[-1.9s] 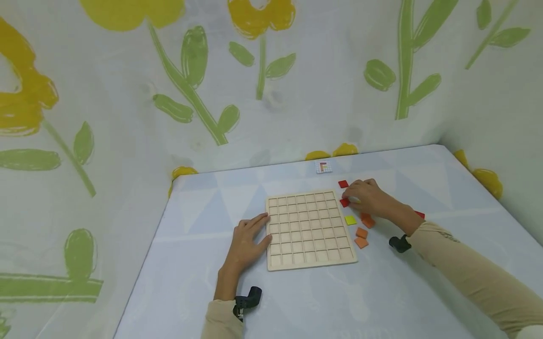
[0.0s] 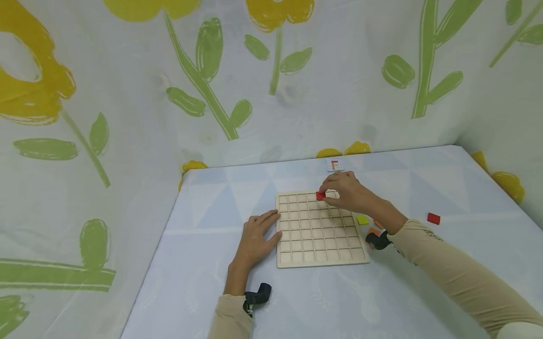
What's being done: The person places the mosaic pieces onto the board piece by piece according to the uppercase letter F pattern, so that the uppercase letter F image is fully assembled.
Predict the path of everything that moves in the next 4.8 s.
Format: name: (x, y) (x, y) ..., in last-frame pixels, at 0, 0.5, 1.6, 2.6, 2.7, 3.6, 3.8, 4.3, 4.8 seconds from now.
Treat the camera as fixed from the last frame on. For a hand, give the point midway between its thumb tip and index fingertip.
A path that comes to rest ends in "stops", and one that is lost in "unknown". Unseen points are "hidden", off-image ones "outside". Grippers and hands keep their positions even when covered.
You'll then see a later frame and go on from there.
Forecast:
red square tile: (320, 196) (314, 197) (304, 203) stops
right hand: (322, 200) (315, 200) (305, 206) (302, 209) (302, 209) (331, 195) (340, 192) (351, 188) (355, 184)

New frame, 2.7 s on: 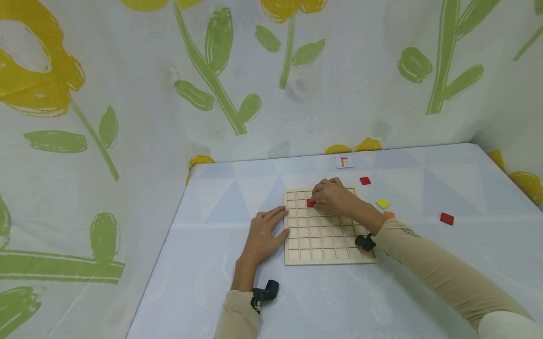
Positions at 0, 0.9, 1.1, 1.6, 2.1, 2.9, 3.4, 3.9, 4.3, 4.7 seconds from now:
red square tile: (365, 181) hidden hidden (366, 181) (366, 181) (368, 184) (366, 185) (363, 187) (359, 189) (355, 190)
right hand: (311, 206) (341, 193) (350, 190) (362, 186) (366, 182) (368, 186) (366, 189) (362, 191) (359, 193) (355, 194)

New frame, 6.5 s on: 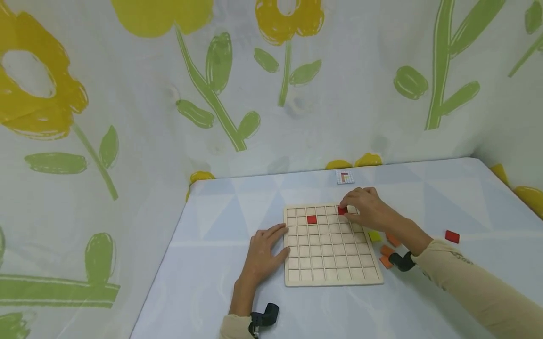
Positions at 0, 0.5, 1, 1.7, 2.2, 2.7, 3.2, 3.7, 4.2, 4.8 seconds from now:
red square tile: (343, 210) (338, 213) (334, 213) (326, 216) stops
right hand: (342, 215) (338, 217) (334, 218) (326, 220) (323, 222) (322, 223) (330, 221) (350, 219) (373, 222) (402, 227)

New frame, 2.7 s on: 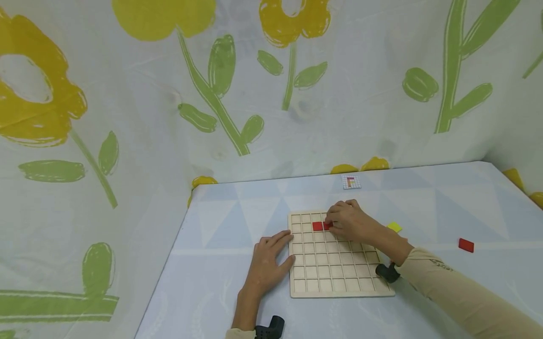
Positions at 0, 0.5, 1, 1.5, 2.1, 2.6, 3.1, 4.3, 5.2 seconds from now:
red square tile: (466, 245) (466, 245) (466, 245) (466, 245) hidden hidden (468, 243) (432, 232) (381, 222)
right hand: (328, 229) (336, 227) (358, 226) (382, 230) (413, 235) (439, 240) (459, 245) (432, 236) (380, 227)

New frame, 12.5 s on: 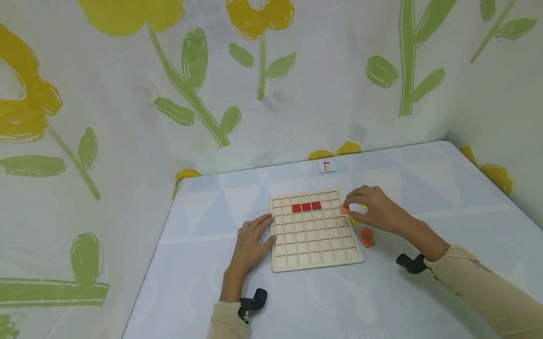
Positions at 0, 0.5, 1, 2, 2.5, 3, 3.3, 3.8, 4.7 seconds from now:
orange square tile: (344, 209) (332, 207) (323, 208) (305, 212) (299, 214) stops
right hand: (346, 214) (334, 211) (324, 212) (306, 216) (300, 217) (298, 220) (298, 221) (307, 215) (340, 217)

